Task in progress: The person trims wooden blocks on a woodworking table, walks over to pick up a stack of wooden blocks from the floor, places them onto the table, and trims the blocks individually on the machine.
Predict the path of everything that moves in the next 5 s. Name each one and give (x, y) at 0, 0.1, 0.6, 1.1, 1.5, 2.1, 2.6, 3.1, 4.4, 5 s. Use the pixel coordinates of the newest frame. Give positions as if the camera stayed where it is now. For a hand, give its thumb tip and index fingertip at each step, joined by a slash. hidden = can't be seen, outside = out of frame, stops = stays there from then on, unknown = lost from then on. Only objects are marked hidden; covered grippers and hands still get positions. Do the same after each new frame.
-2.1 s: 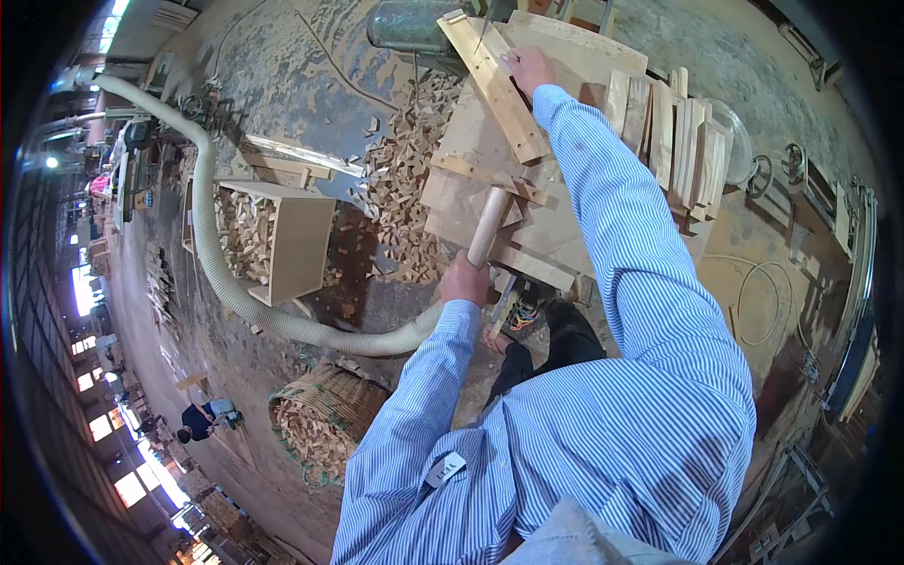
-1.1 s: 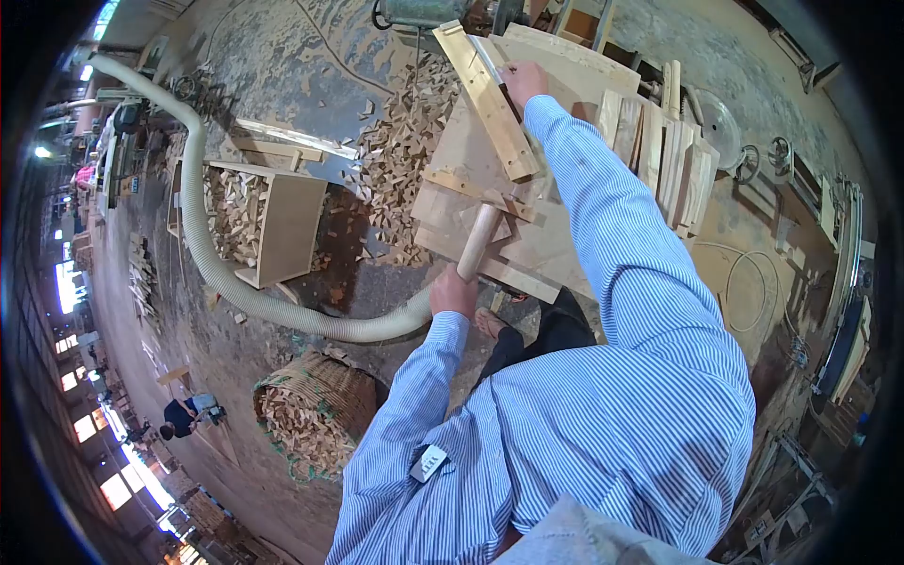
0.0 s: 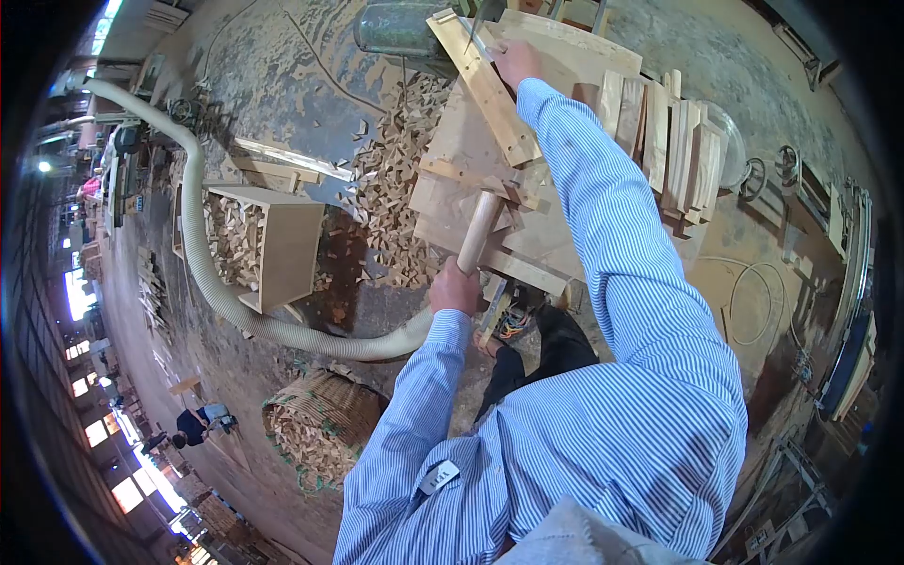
sliding wooden saw table with handle and angled fence: (504, 155) (504, 158) (492, 193) (486, 220) (491, 203) (501, 159) (495, 186) (482, 240) (472, 249) (475, 241)
short wooden block: (487, 42) (489, 44) (488, 86) (457, 87) (463, 70) (488, 43) (566, 86) (377, 255) hidden hidden
short wooden block with dark patch: hidden hidden hidden hidden hidden hidden hidden hidden (517, 177) (462, 131)
left hand: (476, 271)/(459, 268) (475, 271)/(459, 269) (462, 306)/(447, 304) (450, 329)/(438, 330) (457, 314)/(444, 313) (478, 275)/(463, 273) (464, 300)/(450, 296) (450, 329)/(442, 326) (445, 348)/(431, 344) (446, 345)/(433, 343)
right hand: (488, 52)/(495, 47) (494, 53)/(502, 48) (498, 90)/(509, 88) (460, 90)/(473, 91) (470, 76)/(479, 77) (492, 48)/(505, 53) (559, 82)/(555, 84) (367, 273)/(370, 245) (531, 211)/(536, 185) (469, 151)/(480, 141)

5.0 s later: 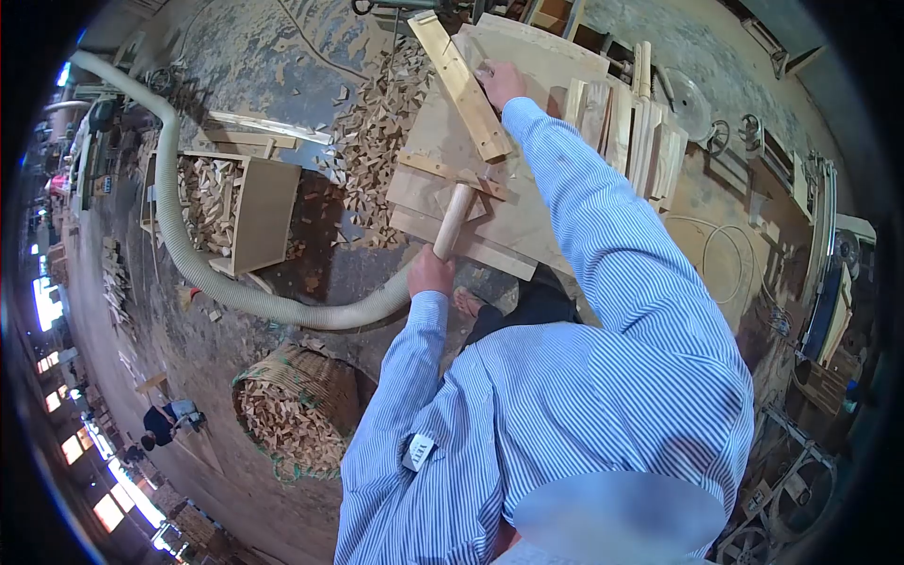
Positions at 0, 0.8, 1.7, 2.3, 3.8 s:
sliding wooden saw table with handle and angled fence: (480, 150) (485, 129) (522, 64) (497, 113) (520, 63)
short wooden block with dark patch: (472, 55) (473, 37) (497, 4) (482, 36) (499, 0)
left hand: (450, 256)/(435, 256) (454, 245)/(438, 241) (481, 183)/(462, 182) (461, 228)/(445, 228) (480, 181)/(463, 182)
right hand: (479, 71)/(486, 66) (475, 52)/(483, 46) (501, 14)/(503, 12) (493, 54)/(499, 52) (507, 9)/(511, 2)

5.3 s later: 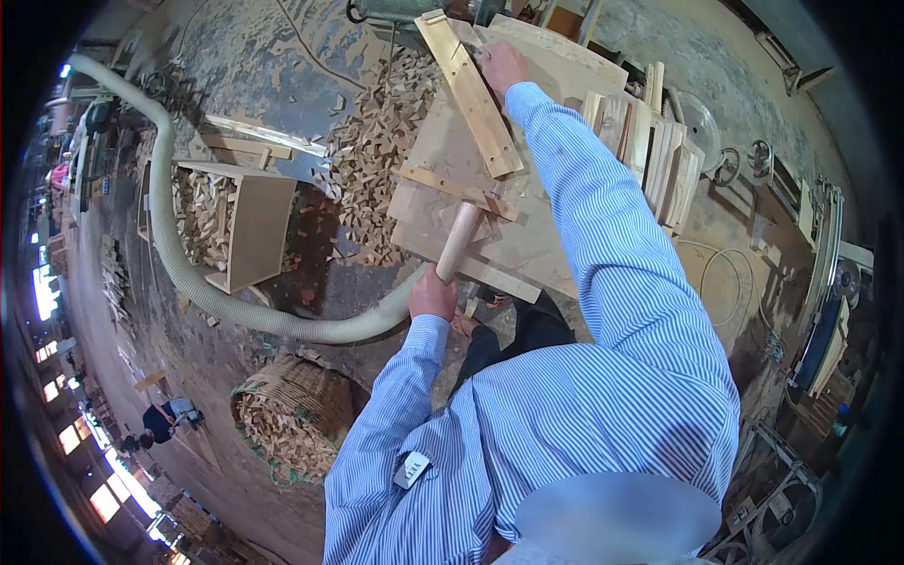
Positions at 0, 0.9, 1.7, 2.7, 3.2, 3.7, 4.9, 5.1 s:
sliding wooden saw table with handle and angled fence: hidden (507, 121) (498, 154) stops
short wooden block with dark patch: (472, 41) (518, 35) (352, 385) hidden hidden hidden hidden hidden
right hand: (476, 56)/(485, 54) (522, 43)/(526, 47) (364, 367)/(359, 351) (370, 337)/(385, 316) (377, 330)/(384, 306) (397, 343)/(400, 320) (415, 354)/(406, 325) (411, 357)/(405, 327)

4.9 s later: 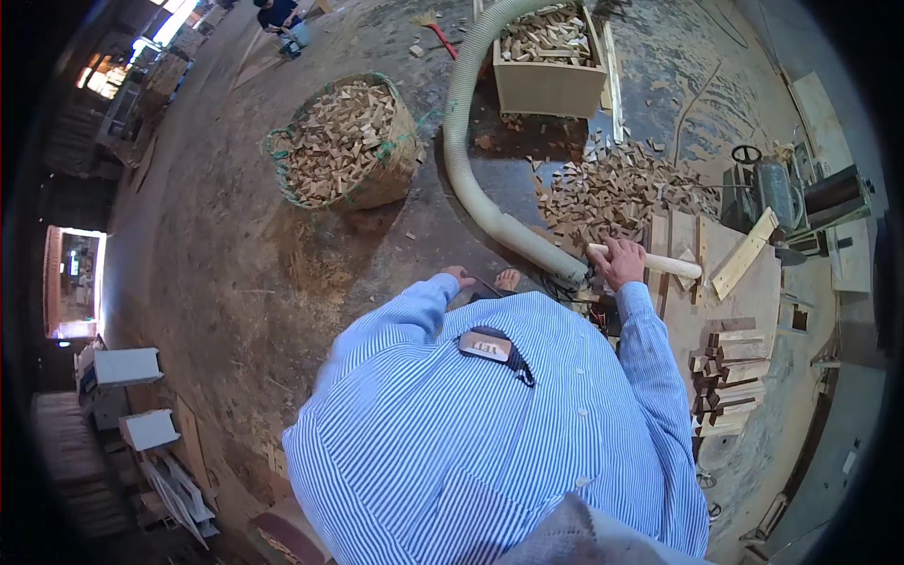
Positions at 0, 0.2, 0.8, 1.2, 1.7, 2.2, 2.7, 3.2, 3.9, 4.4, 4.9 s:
pale wooden block: hidden hidden hidden hidden hidden (755, 371) (761, 294) (757, 258) (761, 246) (765, 249) (779, 256)
left hand: (476, 283)/(466, 275) (467, 277)/(460, 273) (475, 232)/(467, 226) (503, 238)/(494, 236) (580, 227)/(579, 219) (619, 266)/(621, 248) (642, 269)/(632, 255) (655, 271)/(641, 259) (662, 273)/(647, 257) (668, 275)/(653, 258) (697, 281)/(683, 264)
right hand: (593, 252)/(608, 241) (589, 249)/(606, 239) (587, 248)/(605, 235) (591, 250)/(608, 234) (712, 321)/(728, 330) (738, 363)/(740, 377) (745, 310)/(748, 314) (743, 277)/(741, 277) (752, 261)/(751, 262) (757, 264)/(755, 264) (773, 270)/(771, 269)

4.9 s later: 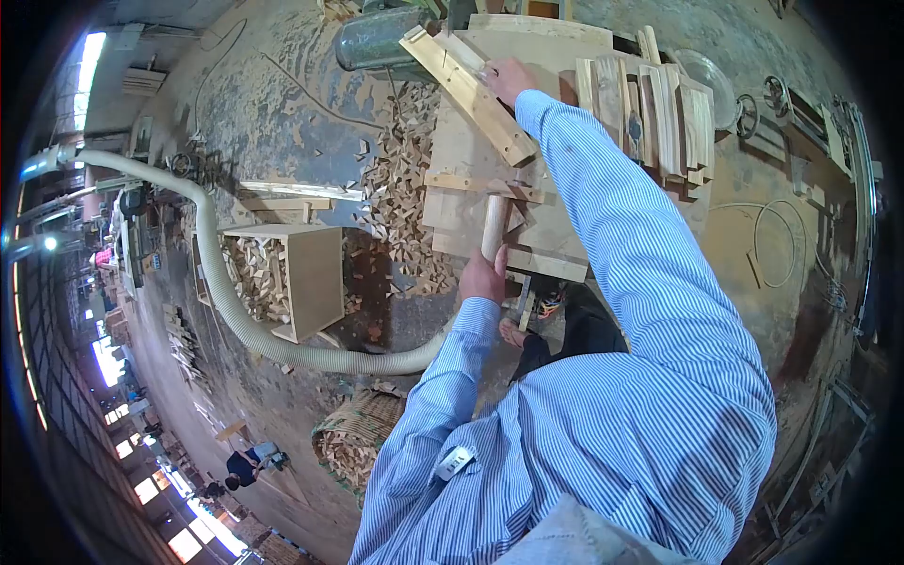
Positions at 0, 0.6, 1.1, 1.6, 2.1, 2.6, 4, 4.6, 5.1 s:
sliding wooden saw table with handle and angled fence: (504, 153) (506, 143) (508, 182) (505, 199) (499, 201) (516, 201) (493, 202) (489, 207) (489, 197)
pale wooden block: (463, 54) (481, 57) (480, 104) (480, 104) (480, 104) (480, 104) (472, 86) (451, 97) (446, 83)
wooden strip with dark knot: (634, 116) (634, 116) (634, 116) (625, 160) (668, 164) (398, 263) hidden hidden hidden
left hand: (504, 247)/(484, 258) (513, 239)/(491, 247) (500, 281)/(478, 287) (498, 294)/(476, 301) (494, 297)/(484, 308) (494, 303)/(476, 300) (491, 298)/(473, 305) (490, 302)/(472, 308) (491, 292)/(474, 299)
right hand: (485, 73)/(484, 70) (506, 85)/(507, 79) (622, 198)/(641, 184) (631, 213)/(643, 211) (672, 214)/(657, 209) (365, 325)/(346, 306) (491, 118)/(501, 108) (466, 123)/(473, 111) (462, 108)/(469, 98)

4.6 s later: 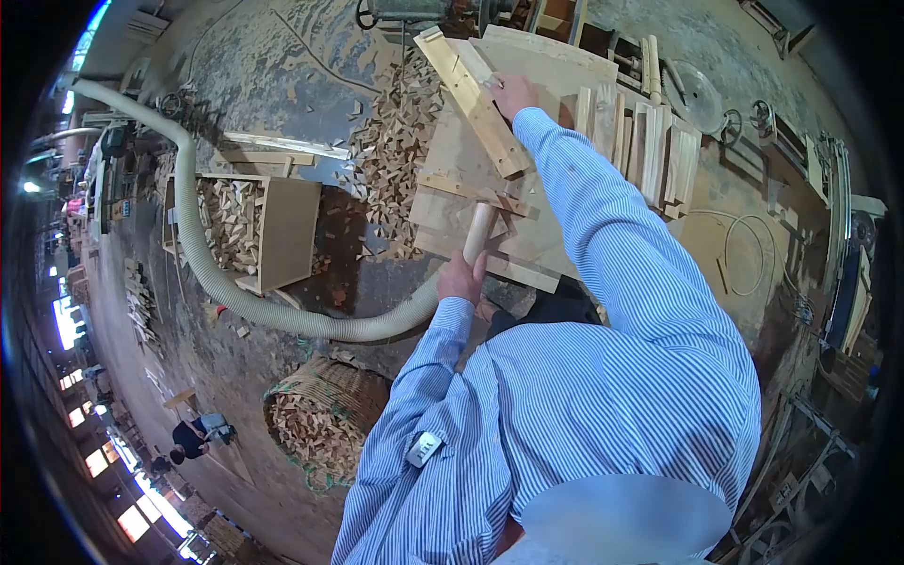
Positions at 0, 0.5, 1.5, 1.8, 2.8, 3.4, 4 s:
sliding wooden saw table with handle and angled fence: (494, 165) (495, 156) (517, 99) (512, 119) (506, 134) (519, 94) (509, 128)
pale wooden block: (475, 62) (473, 50) (499, 19) (504, 30) (477, 28) (490, 6) (492, 45)
left hand: (484, 255)/(464, 261) (486, 245)/(466, 252) (507, 181)/(483, 192) (499, 206)/(477, 213) (494, 220)/(474, 228) (509, 173)/(486, 183) (496, 217)/(474, 225)
right hand: (487, 85)/(494, 77) (486, 71)/(493, 65) (507, 32)/(511, 27) (516, 50)/(523, 42) (489, 40)/(489, 41) (499, 12)/(502, 15) (500, 52)/(508, 55)

